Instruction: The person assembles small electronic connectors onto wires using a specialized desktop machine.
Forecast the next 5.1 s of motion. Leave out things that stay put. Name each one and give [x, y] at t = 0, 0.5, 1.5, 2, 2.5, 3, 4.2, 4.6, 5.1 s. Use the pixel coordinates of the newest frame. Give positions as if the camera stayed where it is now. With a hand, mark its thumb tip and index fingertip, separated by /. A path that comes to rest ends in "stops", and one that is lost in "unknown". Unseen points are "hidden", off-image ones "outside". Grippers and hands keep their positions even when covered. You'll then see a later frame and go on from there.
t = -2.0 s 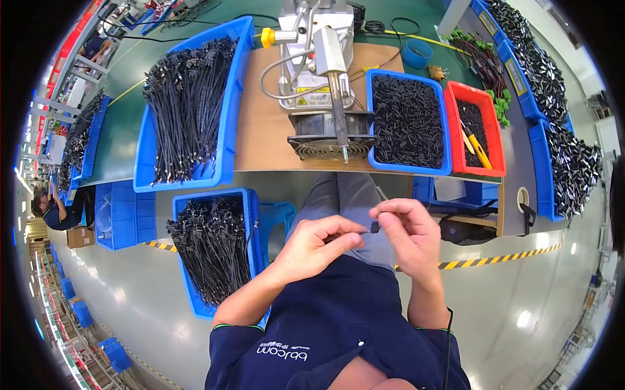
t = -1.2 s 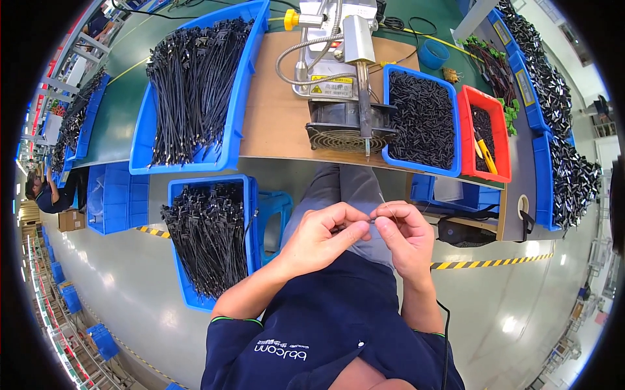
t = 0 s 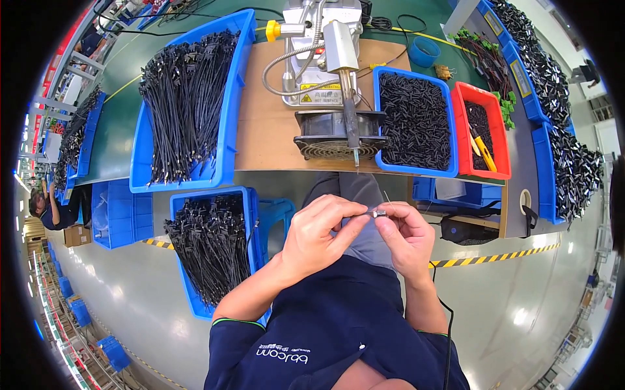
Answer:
thin black cable: [357, 215] [352, 217] [339, 200] [336, 193] [334, 178] [334, 178] [338, 197] [329, 212] [203, 241]
small black connector: [380, 213] [379, 212] [364, 195] [364, 187] [364, 174] [364, 174] [369, 196] [355, 210] hidden
thin silver solder wire: hidden hidden [362, 203] [364, 193] [364, 181] [363, 180] hidden hidden hidden
left hand: [363, 220]/[359, 209] [360, 220]/[356, 216] [346, 204]/[341, 198] [342, 196]/[339, 191] [341, 182]/[337, 177] [344, 184]/[337, 177] [348, 202]/[347, 196] [337, 216]/[331, 212] [208, 232]/[208, 232]
right hand: [374, 224]/[376, 211] [372, 222]/[376, 208] [364, 214]/[370, 209] [364, 202]/[369, 199] [364, 190]/[369, 186] [363, 188]/[367, 184] [374, 200]/[377, 193] [390, 188]/[393, 181] [420, 131]/[424, 128]

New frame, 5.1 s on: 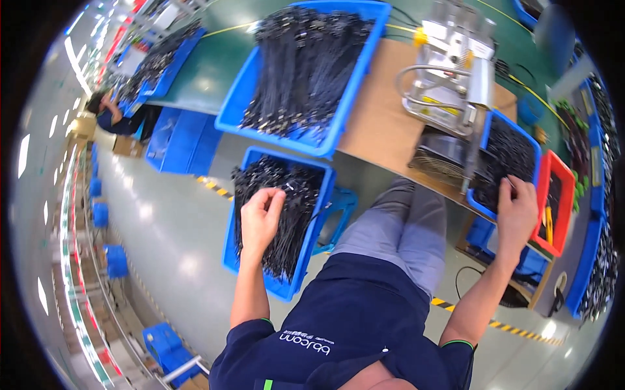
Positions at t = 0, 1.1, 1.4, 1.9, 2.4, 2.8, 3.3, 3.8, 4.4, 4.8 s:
thin black cable: hidden hidden hidden hidden hidden [329, 36] [409, 235] [429, 248] [427, 243] [425, 239]
left hand: [281, 195]/[280, 195] [346, 48]/[340, 48] [343, 47]/[335, 47] [346, 41]/[343, 39] [354, 30]/[349, 35] outside/[334, 5] [414, 178]/[401, 189] [435, 253]/[438, 252] [435, 253]/[438, 244] [434, 248]/[436, 237]
right hand: [506, 182]/[510, 180] [506, 219]/[507, 214] [497, 227]/[497, 224] [492, 232]/[493, 230] [486, 240]/[488, 237] [486, 240]/[487, 239] [467, 254]/[470, 246] [452, 255]/[453, 244] [452, 260]/[452, 248] [441, 258]/[450, 242]

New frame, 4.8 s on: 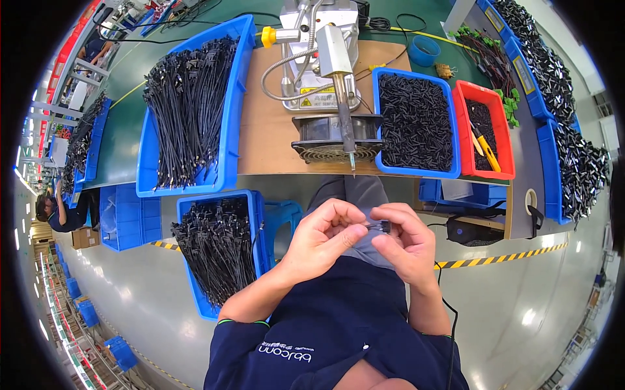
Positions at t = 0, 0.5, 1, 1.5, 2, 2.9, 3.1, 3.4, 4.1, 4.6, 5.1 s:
thin black cable: [347, 225] [346, 221] [351, 221] [352, 222] [344, 213] [339, 194] [338, 188] [335, 184] [335, 183] [337, 186] [323, 202]
small black connector: [385, 226] [381, 221] [382, 216] [378, 218] [369, 207] [363, 188] [362, 183] [361, 177] [361, 178] [360, 179] [347, 197]
left hand: [359, 231]/[358, 219] [356, 228]/[358, 213] [362, 223]/[358, 217] [361, 224]/[356, 221] [350, 216]/[345, 213] [347, 197]/[337, 192] [344, 192]/[335, 187] [342, 186]/[333, 181] [342, 186]/[333, 181] [343, 191]/[333, 185] [330, 205]/[324, 203]
right hand: [372, 237]/[374, 218] [375, 232]/[377, 218] [375, 227]/[379, 211] [371, 227]/[376, 212] [386, 222]/[388, 211] [362, 202]/[369, 199] [362, 197]/[369, 193] [361, 192]/[368, 188] [358, 189]/[366, 187] unknown

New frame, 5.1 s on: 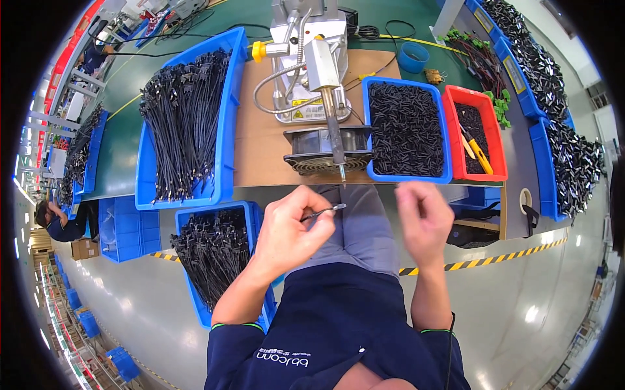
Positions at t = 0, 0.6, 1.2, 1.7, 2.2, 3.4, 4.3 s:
thin black cable: [316, 213] [198, 256] hidden hidden hidden hidden hidden
thin black cable: hidden hidden hidden hidden hidden [354, 245] [353, 229]
small black connector: hidden hidden hidden hidden hidden [376, 239] [377, 226]
left hand: [323, 215]/[318, 214] [203, 247]/[200, 249] [171, 163]/[169, 159] [221, 84]/[216, 86] [215, 81]/[211, 84] [346, 247]/[349, 247] [359, 234]/[356, 222]
right hand: [397, 194]/[399, 189] [417, 143]/[421, 143] [425, 136]/[428, 130] [422, 170]/[425, 165] [414, 182]/[416, 178] [379, 238]/[376, 226] [375, 236]/[378, 221]

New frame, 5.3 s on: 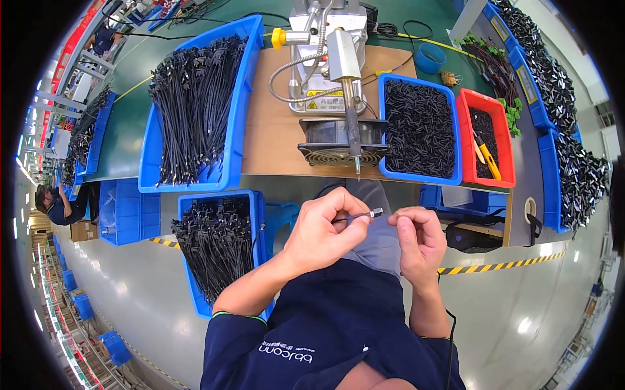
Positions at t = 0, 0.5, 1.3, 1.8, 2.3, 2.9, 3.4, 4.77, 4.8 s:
thin black cable: [350, 217] [345, 209] [342, 187] [341, 183] [341, 183] [340, 194] [287, 222] hidden hidden
small black connector: [377, 212] [369, 204] [366, 183] [367, 180] [367, 181] [366, 191] [309, 214] hidden hidden
thin silver solder wire: hidden [367, 212] [366, 189] hidden hidden hidden hidden hidden hidden
left hand: [358, 221]/[354, 220] [352, 215]/[347, 208] [345, 193]/[340, 187] [343, 189]/[337, 183] [346, 188]/[340, 182] [345, 199]/[340, 195] [295, 226]/[288, 222] [233, 77]/[231, 77] [233, 75]/[232, 75]
right hand: [392, 224]/[397, 213] [368, 221]/[375, 217] [365, 199]/[372, 197] [364, 193]/[371, 192] [363, 195]/[370, 193] [363, 209]/[370, 205] [427, 158]/[437, 153] [431, 192]/[429, 189] [429, 193]/[428, 189]

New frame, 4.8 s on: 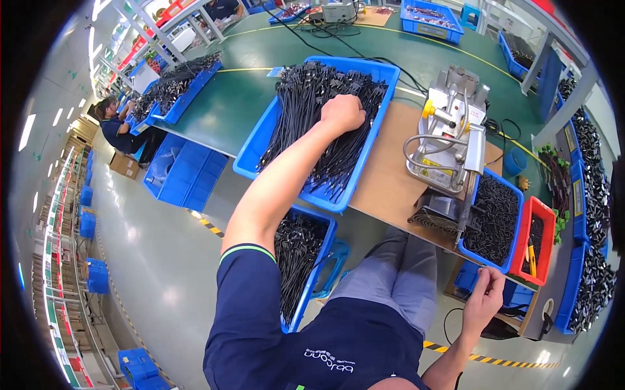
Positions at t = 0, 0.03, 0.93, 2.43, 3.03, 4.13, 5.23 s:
thin black cable: hidden hidden [347, 105] [418, 289] [416, 276] [424, 274] [423, 268]
small black connector: hidden hidden hidden [438, 291] [439, 285] [445, 279] [442, 271]
left hand: [358, 114]/[355, 113] [359, 112]/[356, 111] [358, 77]/[358, 76] [428, 294]/[424, 292] [423, 282]/[427, 274] [431, 280]/[434, 270] [430, 272]/[428, 269]
right hand: [484, 273]/[483, 271] [483, 273]/[482, 271] [470, 281]/[470, 280] [442, 293]/[442, 284] [436, 290]/[441, 284] [441, 286]/[445, 280] [449, 285]/[451, 281]

